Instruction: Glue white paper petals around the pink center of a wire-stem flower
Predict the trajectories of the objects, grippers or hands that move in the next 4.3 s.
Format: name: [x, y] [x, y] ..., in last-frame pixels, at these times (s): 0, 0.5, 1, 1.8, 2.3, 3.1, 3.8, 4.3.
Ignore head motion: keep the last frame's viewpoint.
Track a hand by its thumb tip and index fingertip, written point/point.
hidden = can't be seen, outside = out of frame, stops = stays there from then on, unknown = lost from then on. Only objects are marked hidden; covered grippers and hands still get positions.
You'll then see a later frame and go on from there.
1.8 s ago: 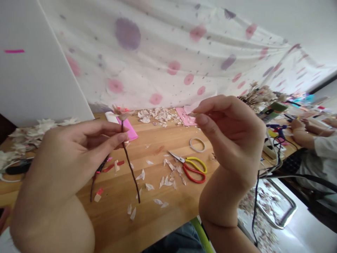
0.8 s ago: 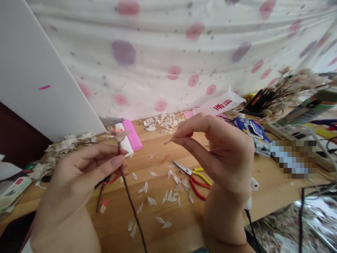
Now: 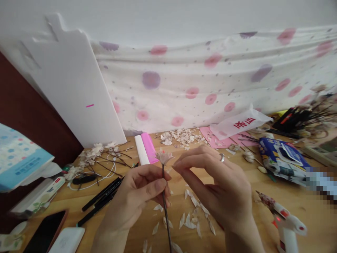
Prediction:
paper flower on wire stem: [164, 184] [167, 184] [168, 183] [175, 175] [178, 179] [179, 182] [184, 181] [171, 169]
white paper petal: [170, 169] [172, 163] [173, 163] [182, 178] [186, 182] hidden hidden hidden
left hand: [167, 180]/[168, 178] [173, 180]/[173, 180] [173, 181]/[173, 180] [179, 179]/[183, 186] [172, 179]/[189, 182] [171, 177]/[180, 197] [172, 175]/[188, 184] [156, 166]/[168, 172]
right hand: [178, 165]/[176, 170] [179, 162]/[179, 166] [180, 159]/[179, 165] [167, 175]/[176, 181] [177, 173]/[181, 183] [173, 175]/[182, 180] [172, 188]/[189, 183] [168, 196]/[183, 178]

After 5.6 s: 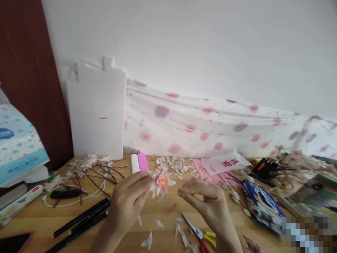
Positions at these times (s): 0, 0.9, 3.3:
paper flower on wire stem: [162, 183] [165, 203] [175, 216]
white and red hot glue gun: [255, 248] outside outside
left hand: [146, 180]/[158, 185] [148, 191]/[160, 206] [182, 207]/[179, 207]
right hand: [179, 192]/[180, 195] outside outside

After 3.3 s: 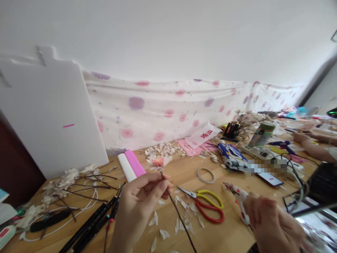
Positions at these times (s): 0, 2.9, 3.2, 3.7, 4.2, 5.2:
paper flower on wire stem: [166, 187] [159, 176] [180, 192] [186, 198] stops
white and red hot glue gun: [243, 201] hidden [268, 235] [244, 230] [238, 227] [243, 229]
left hand: [170, 179]/[169, 180] [156, 176]/[162, 186] [184, 192]/[185, 197] [195, 201]/[193, 204] [191, 200]/[192, 204] [196, 200]/[195, 204]

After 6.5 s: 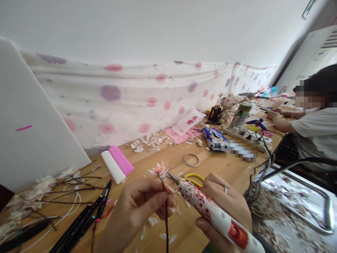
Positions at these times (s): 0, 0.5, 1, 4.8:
white and red hot glue gun: [215, 213] [217, 219] [217, 221] [224, 170]
right hand: [198, 217]/[209, 219] [193, 214]/[210, 221] [193, 215]/[211, 224] [165, 240]/[165, 245]

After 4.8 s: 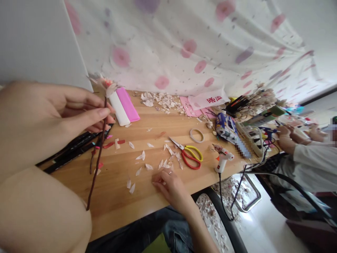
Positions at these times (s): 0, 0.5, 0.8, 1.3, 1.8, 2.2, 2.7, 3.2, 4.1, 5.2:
paper flower on wire stem: hidden [120, 122] [151, 118] [180, 110] [186, 112] [189, 114] [186, 110] [189, 112] [189, 115] [190, 116]
white paper petal: [155, 182] [283, 93] [258, 85] [202, 90] [196, 91] [196, 92] [194, 86] [196, 89] [204, 92] [201, 92]
right hand: [156, 183]/[156, 186] [261, 99]/[287, 88] [228, 104]/[250, 94] [195, 94]/[203, 94] [190, 97]/[196, 100] [191, 96]/[198, 93] [199, 93]/[209, 96] [194, 93]/[196, 105] [201, 96]/[211, 92] [195, 102]/[213, 75]

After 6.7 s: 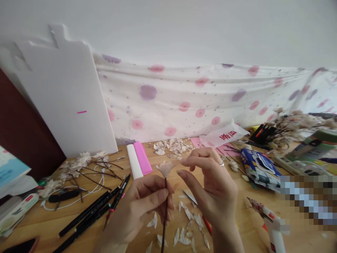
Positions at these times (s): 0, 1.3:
left hand: [172, 191]/[172, 194] [176, 195]/[177, 200]
right hand: [180, 169]/[181, 165] [181, 167]/[186, 171]

